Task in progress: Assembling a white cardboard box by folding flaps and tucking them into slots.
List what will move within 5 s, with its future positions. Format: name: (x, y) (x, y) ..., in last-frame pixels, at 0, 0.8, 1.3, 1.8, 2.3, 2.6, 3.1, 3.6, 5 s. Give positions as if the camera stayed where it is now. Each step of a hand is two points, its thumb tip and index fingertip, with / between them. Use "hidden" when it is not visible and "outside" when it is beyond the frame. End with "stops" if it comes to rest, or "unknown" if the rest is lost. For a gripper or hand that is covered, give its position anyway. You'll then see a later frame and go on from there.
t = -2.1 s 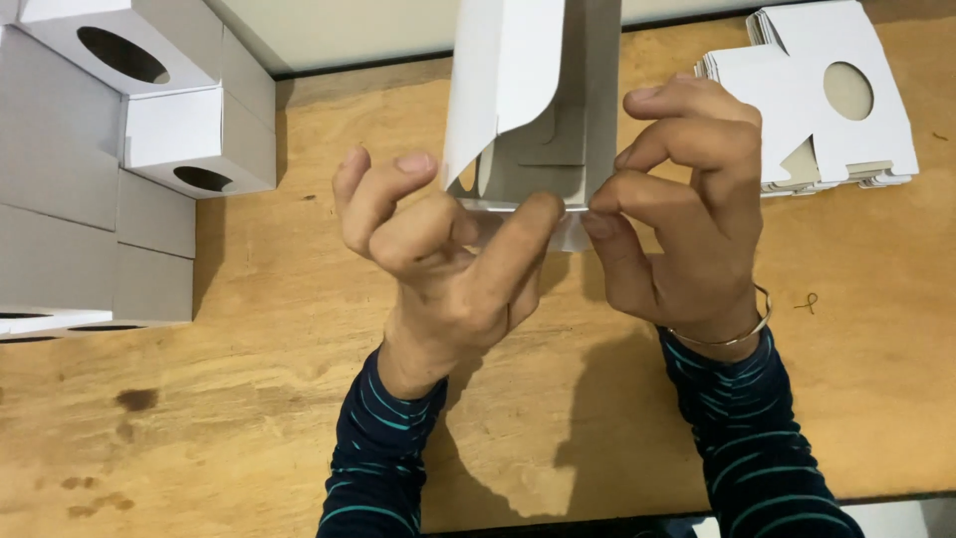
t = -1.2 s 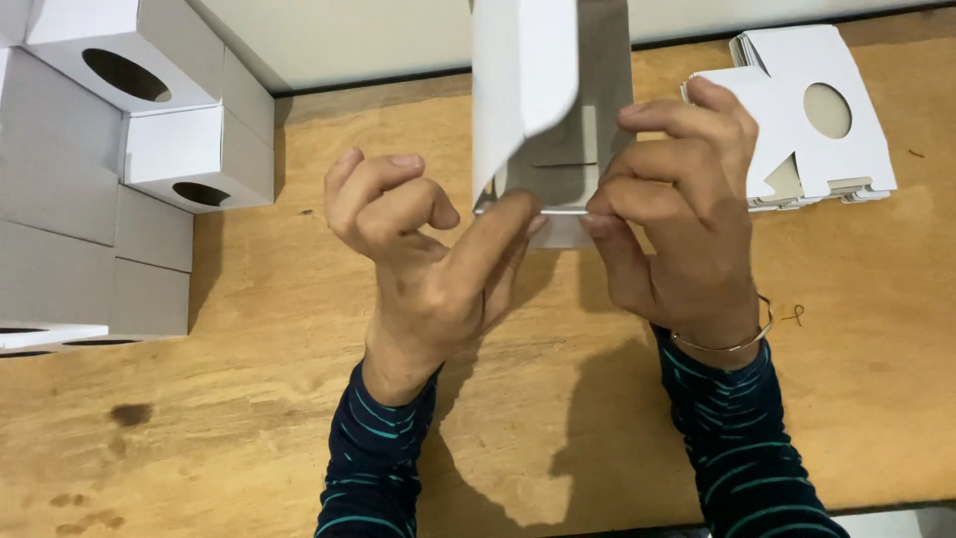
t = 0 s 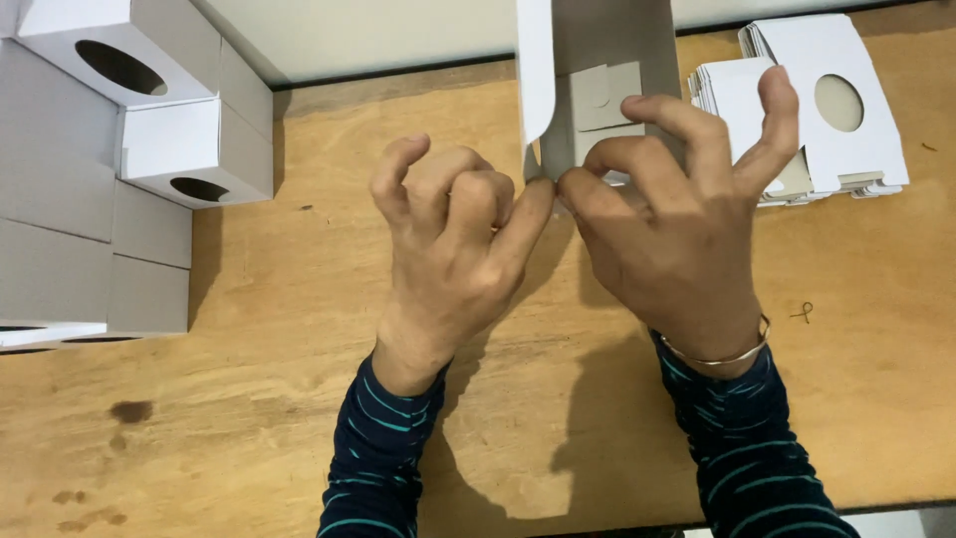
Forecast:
open white cardboard box with oval window: (602, 105) (601, 117) (562, 117) (549, 130) (527, 134) (513, 141) (538, 133) (547, 159) (572, 222)
left hand: (490, 178)/(539, 185) (475, 186)/(529, 189) (482, 171)/(508, 195) (525, 187)/(518, 195) (542, 202)/(547, 209) (526, 196)/(532, 194) (585, 233)/(454, 91) (596, 327)/(447, 96) (520, 309)/(420, 79)
right hand: (583, 162)/(567, 183) (567, 191)/(580, 198) (578, 185)/(581, 179) (590, 186)/(592, 192) (580, 207)/(582, 217) (580, 205)/(571, 192) (593, 199)/(581, 201) (560, 237)/(570, 223) (801, 261)/(659, 178)

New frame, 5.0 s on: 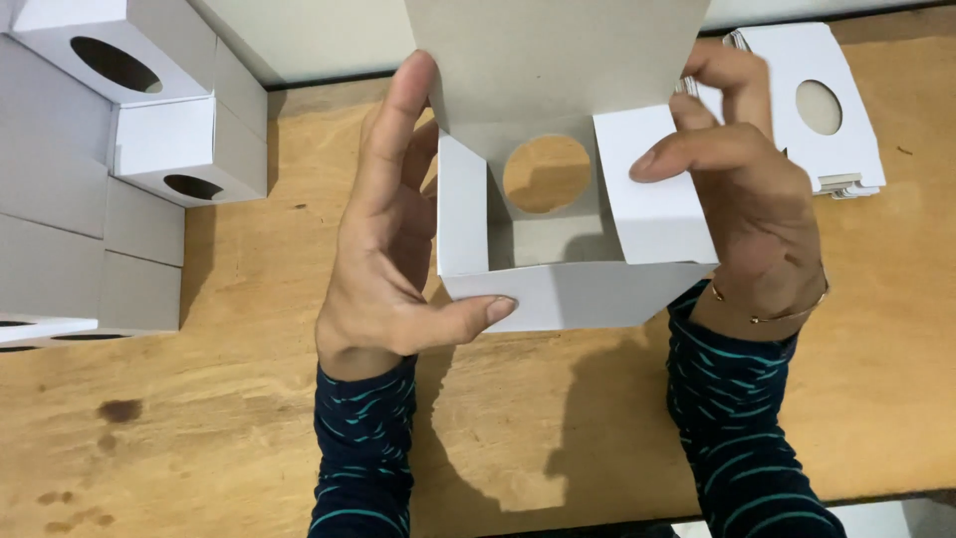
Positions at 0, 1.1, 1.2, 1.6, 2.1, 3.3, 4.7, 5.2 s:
open white cardboard box with oval window: (560, 209) (528, 143) (522, 140) (512, 121) (498, 115) (496, 123) (514, 131) (523, 125)
left hand: (510, 296)/(413, 70) (576, 250)/(523, 133) (565, 239)/(517, 131) (541, 207)/(519, 193) (508, 189)/(498, 208) (533, 187)/(525, 196) (543, 196)/(542, 198) (540, 195)/(539, 192)
right hand: (774, 242)/(643, 169) (556, 251)/(586, 177) (563, 233)/(582, 192) (560, 200)/(568, 193) (598, 167)/(610, 154) (561, 199)/(566, 190) (582, 199)/(589, 195) (584, 189)/(591, 187)

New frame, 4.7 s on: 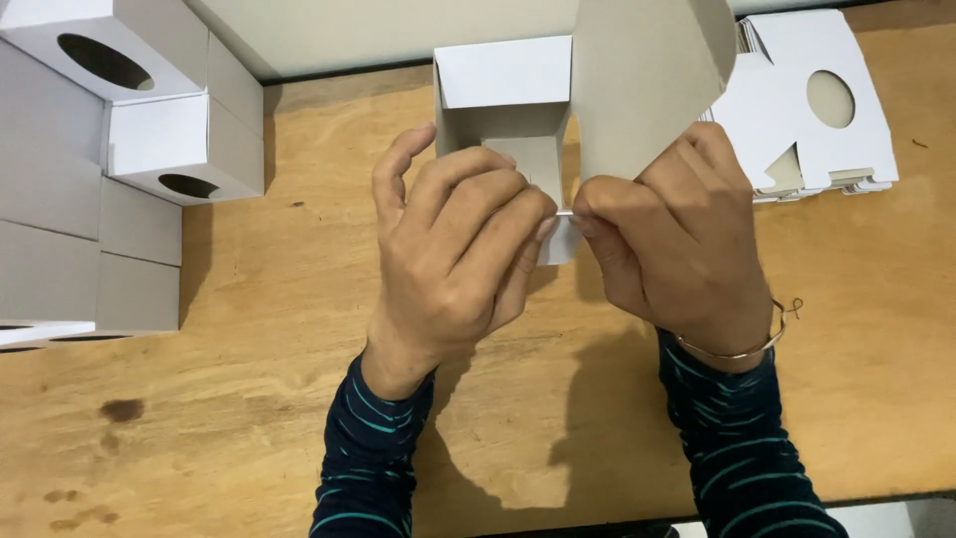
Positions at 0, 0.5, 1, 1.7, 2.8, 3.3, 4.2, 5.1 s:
open white cardboard box with oval window: (512, 138) (521, 131) (533, 128) (548, 115) (556, 119) (571, 107) (584, 118) (579, 123)
left hand: (542, 206)/(542, 207) (539, 204)/(538, 201) (546, 206)/(544, 202) (550, 192)/(540, 188) (519, 186)/(521, 188) (503, 170)/(521, 182) (502, 176)/(528, 182) (522, 188)/(526, 187)
right hand: (583, 207)/(590, 202) (585, 197)/(592, 193) (595, 207)/(593, 186) (583, 178)/(578, 178) (564, 197)/(560, 197) (570, 163)/(551, 190) (560, 170)/(562, 196) (575, 192)/(579, 189)

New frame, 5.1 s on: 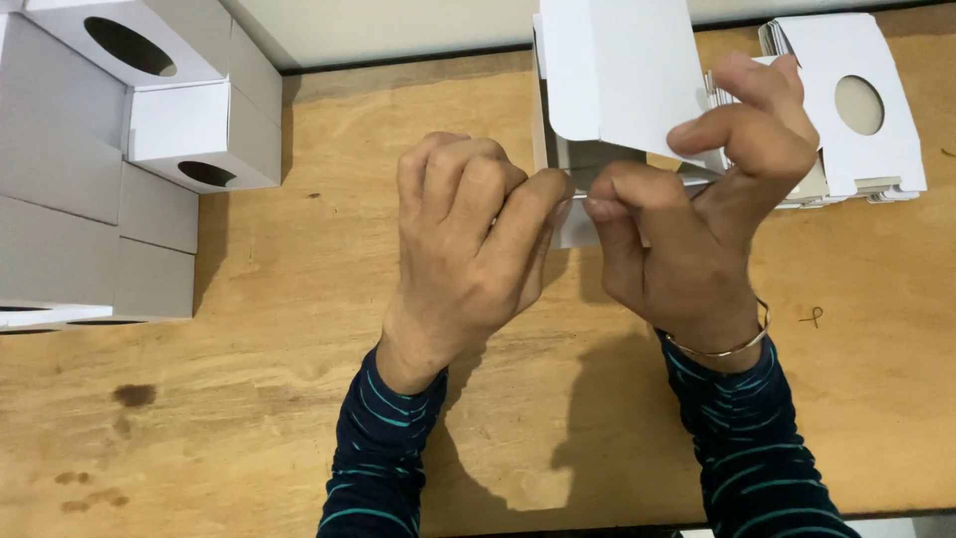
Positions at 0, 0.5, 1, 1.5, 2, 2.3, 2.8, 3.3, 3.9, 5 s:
open white cardboard box with oval window: (615, 120) (604, 118) (600, 123) (593, 123) (591, 119) (566, 117) (546, 135) (530, 127) (517, 133) (531, 135)
left hand: (554, 185)/(556, 184) (544, 185)/(554, 189) (564, 195)/(559, 191) (568, 195)/(565, 183) (567, 194)/(561, 185) (567, 191)/(557, 188) (550, 189)/(545, 197) (543, 186)/(545, 194) (578, 199)/(555, 186) (559, 193)/(548, 187)
right hand: (609, 190)/(610, 188) (612, 179)/(599, 174) (616, 187)/(606, 182) (617, 175)/(601, 180) (625, 171)/(605, 175) (601, 176)/(600, 180) (617, 172)/(609, 167) (614, 173)/(600, 165) (618, 171)/(610, 171) (625, 170)/(612, 182)

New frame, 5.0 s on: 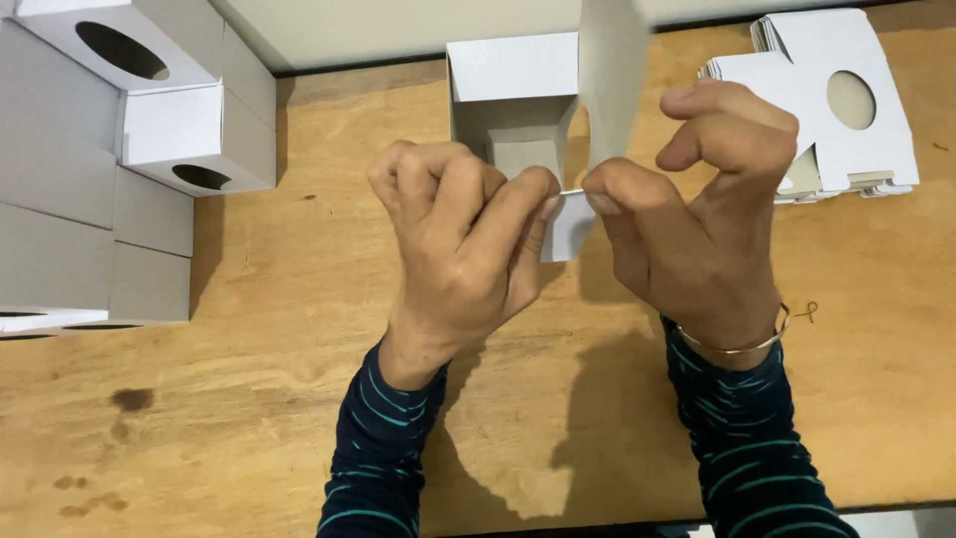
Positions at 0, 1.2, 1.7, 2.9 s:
open white cardboard box with oval window: (523, 134) (548, 114) (580, 109) (570, 109)
left hand: (551, 191)/(541, 186) (544, 186)/(541, 177) (543, 182)/(535, 180) (519, 176)/(515, 165)
right hand: (617, 169)/(604, 181) (612, 160)/(600, 173) (629, 154)/(603, 175) (640, 155)/(637, 163)

